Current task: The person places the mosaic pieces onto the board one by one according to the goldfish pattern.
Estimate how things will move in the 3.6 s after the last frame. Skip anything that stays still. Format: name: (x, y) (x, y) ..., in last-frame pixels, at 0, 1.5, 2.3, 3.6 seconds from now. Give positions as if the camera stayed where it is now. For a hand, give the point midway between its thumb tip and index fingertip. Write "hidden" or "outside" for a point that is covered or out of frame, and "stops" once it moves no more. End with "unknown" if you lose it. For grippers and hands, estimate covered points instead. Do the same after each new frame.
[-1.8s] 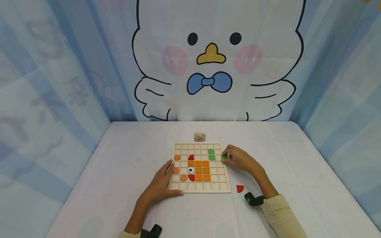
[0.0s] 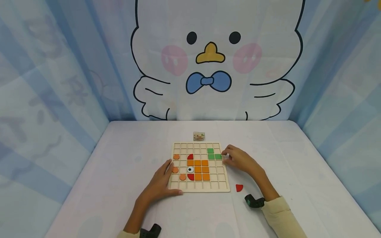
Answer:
red quarter-circle mosaic tile: (239, 188) (237, 185) (229, 178) (213, 176)
right hand: (223, 159) (236, 185) (228, 179) (212, 177)

